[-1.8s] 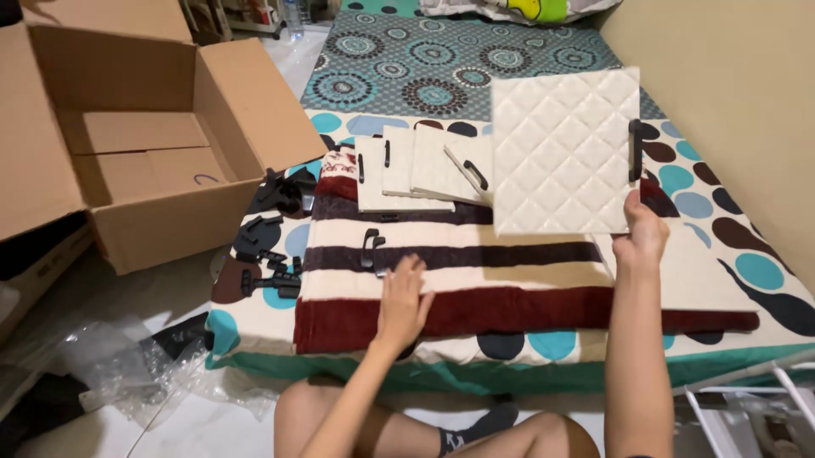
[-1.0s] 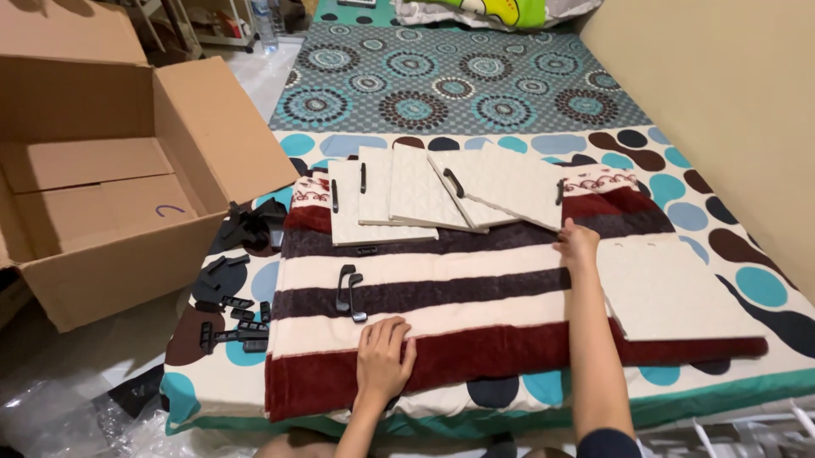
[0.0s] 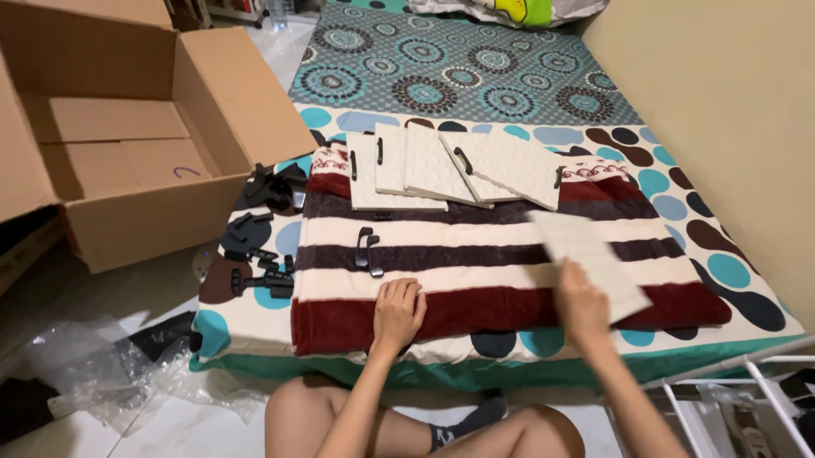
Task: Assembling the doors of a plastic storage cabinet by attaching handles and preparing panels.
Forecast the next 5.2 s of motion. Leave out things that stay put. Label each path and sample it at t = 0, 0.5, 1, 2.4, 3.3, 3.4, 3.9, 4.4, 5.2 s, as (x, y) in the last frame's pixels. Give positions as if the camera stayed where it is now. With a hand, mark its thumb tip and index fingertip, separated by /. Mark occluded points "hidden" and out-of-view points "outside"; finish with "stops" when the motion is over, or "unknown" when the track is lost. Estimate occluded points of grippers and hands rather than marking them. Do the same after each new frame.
white quilted door panel: (588, 265) (475, 273) (476, 281) (478, 278) (487, 291) (488, 293) (488, 297) (481, 300) (483, 317)
black plastic handle: (373, 256) (371, 253) (419, 281) (485, 336) (467, 317) (467, 316) (468, 301) (452, 297) (449, 308)
left hand: (422, 295)/(419, 288) (382, 264)/(365, 253) (413, 295)/(411, 290) (427, 310)/(411, 305) (435, 343)/(426, 345) (433, 344)/(424, 345) (429, 349)/(420, 350) (430, 348)/(425, 329) (434, 308)/(434, 317)
right hand: (570, 284)/(570, 262) (460, 332)/(450, 304) (457, 361)/(451, 347) (500, 320)/(498, 331) (486, 300)/(471, 309) (486, 298)/(471, 309) (485, 288)/(469, 297) (467, 284)/(455, 287) (454, 296)/(450, 303)

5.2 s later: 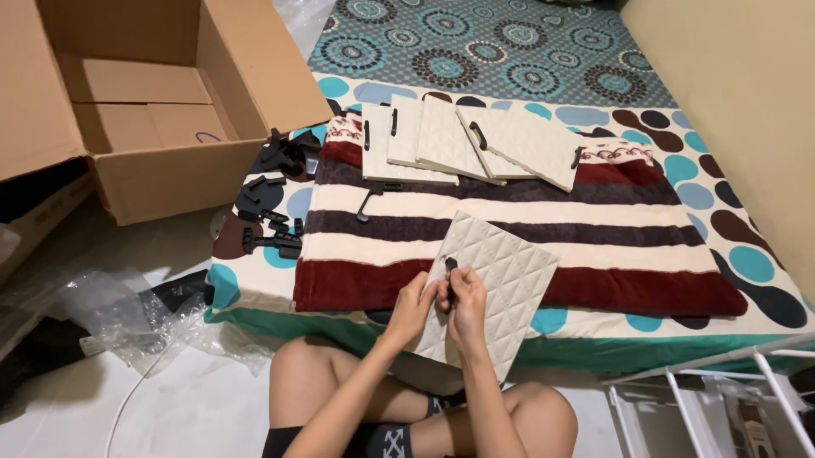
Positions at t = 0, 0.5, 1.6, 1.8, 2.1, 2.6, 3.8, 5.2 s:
white quilted door panel: (484, 293) (478, 276) (463, 263) (463, 265) (461, 266) (460, 269) stops
black plastic handle: (451, 281) (452, 284) (415, 288) (419, 288) (451, 277) (486, 297) (413, 291) hidden
left hand: (436, 281)/(435, 290) (411, 272)/(420, 265) (412, 226)/(409, 237) (412, 227)/(409, 239) (411, 227)/(409, 238) (411, 231)/(407, 243) (411, 231)/(407, 245) (409, 235)/(403, 248)
right hand: (457, 270)/(452, 277) (455, 270)/(452, 282) (417, 284)/(411, 296) (424, 283)/(419, 293) (469, 263)/(450, 269) (495, 287)/(484, 278) (413, 287)/(411, 301) unknown

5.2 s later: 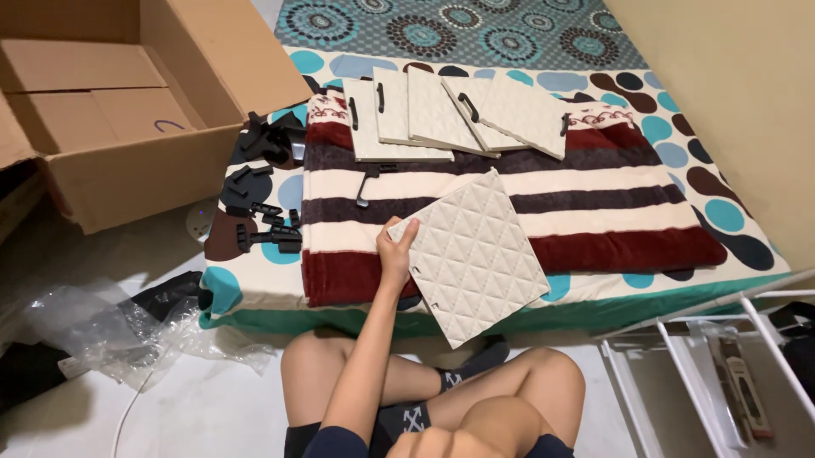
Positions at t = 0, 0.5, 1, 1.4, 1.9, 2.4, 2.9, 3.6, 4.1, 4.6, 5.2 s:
left hand: (416, 220)/(410, 234) (416, 219)/(410, 232) (417, 218)/(409, 232) (417, 217)/(411, 231) (417, 216)/(411, 231) (417, 219)/(410, 235) (415, 218)/(410, 232) (415, 215)/(410, 230) (415, 215)/(407, 231) (416, 223)/(403, 221) (430, 302)/(456, 286)

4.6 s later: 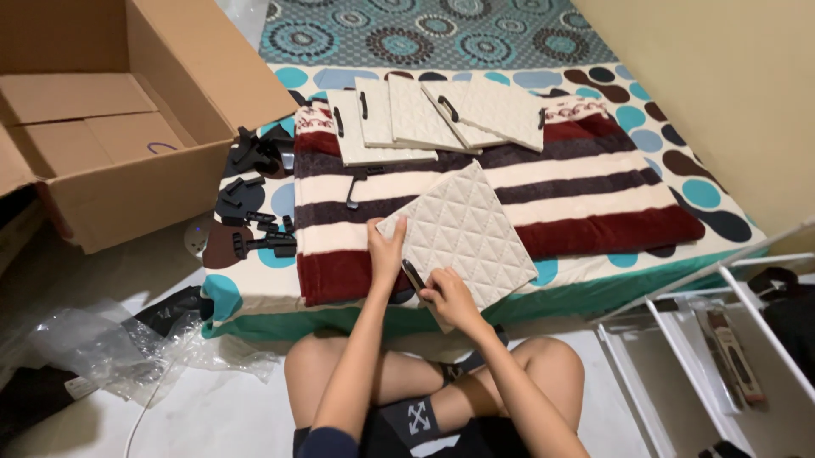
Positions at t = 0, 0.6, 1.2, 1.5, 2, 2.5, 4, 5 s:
white quilted door panel: (458, 243) (465, 245) (479, 235) (494, 220) (464, 202) (465, 193) (417, 197) (413, 190)
black plastic handle: (415, 279) (420, 284) (477, 257) (492, 246) (494, 257) (488, 249) (472, 246) (460, 250)
left hand: (401, 220)/(388, 219) (421, 295)/(444, 278) (469, 270)/(480, 243) (492, 266)/(493, 237) (505, 257)/(499, 247) (495, 252)/(489, 245) (421, 264)/(395, 251) (409, 269)/(392, 257)
right hand: (423, 291)/(433, 289) (435, 330)/(443, 292) (507, 274)/(502, 262) (532, 246)/(547, 234) (531, 217)/(537, 202) (521, 208)/(521, 202) (504, 225)/(494, 213) (480, 238)/(458, 227)

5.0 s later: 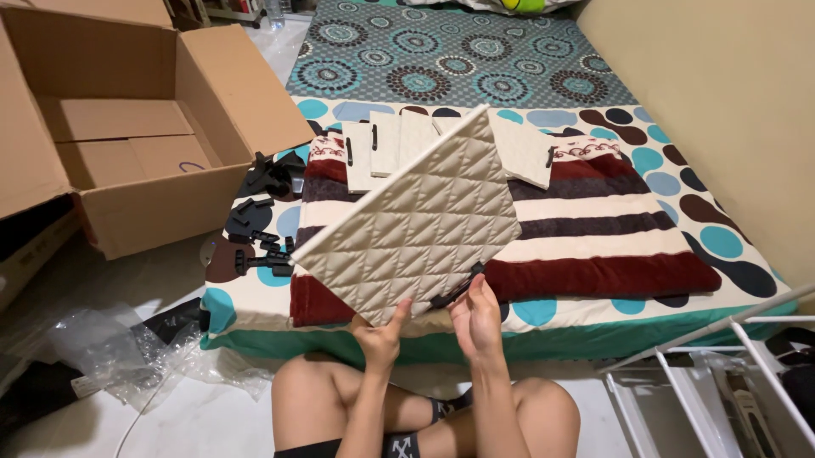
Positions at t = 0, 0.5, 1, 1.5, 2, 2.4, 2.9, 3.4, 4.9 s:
white quilted door panel: (414, 225) (406, 219) (408, 225) (427, 249) (434, 268) (442, 363) (443, 388) (422, 399) (454, 364)
black plastic handle: (457, 286) (453, 277) (449, 276) (449, 269) (466, 255) (457, 290) (447, 334) (436, 378) (431, 359)
left hand: (405, 303)/(390, 289) (405, 297)/(390, 288) (406, 301)/(395, 296) (380, 282)/(386, 273) (397, 286)/(358, 273) (411, 306)/(407, 290) (404, 312)/(404, 307) (437, 358)/(446, 317) (413, 355)/(410, 342)
right hand: (477, 276)/(457, 264) (448, 287)/(438, 268) (446, 285)/(432, 270) (477, 286)/(499, 256) (510, 274)/(501, 251) (496, 299)/(490, 282) (494, 321)/(480, 306) (474, 328)/(461, 329) (433, 353)/(441, 347)

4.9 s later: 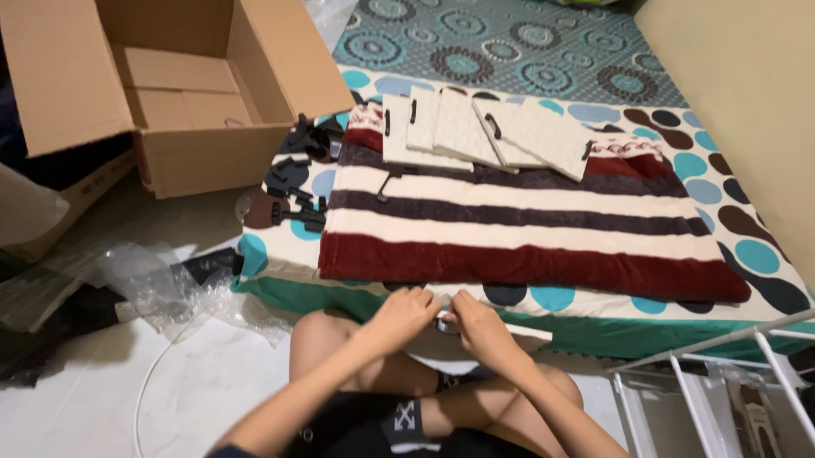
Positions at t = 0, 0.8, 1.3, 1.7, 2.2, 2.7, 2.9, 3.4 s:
white quilted door panel: (469, 331) (457, 307) (458, 305) (443, 316) (433, 301) (426, 308) (425, 308) (434, 316)
black plastic handle: (447, 323) (443, 313) (442, 310) (444, 303) (437, 305) (433, 304) (434, 304) (440, 271)
left hand: (429, 319)/(428, 306) (437, 319)/(420, 305) (425, 312)/(419, 304) (417, 312)/(397, 299) (436, 315)/(425, 294) (429, 311)/(426, 296) (430, 312)/(426, 295) (452, 281)/(433, 263)
right hand: (450, 317)/(458, 312) (444, 321)/(448, 302) (441, 318)/(447, 304) (485, 301)/(490, 288) (457, 305)/(466, 294) (452, 308)/(454, 293) (452, 311)/(454, 293) (495, 321)/(494, 288)

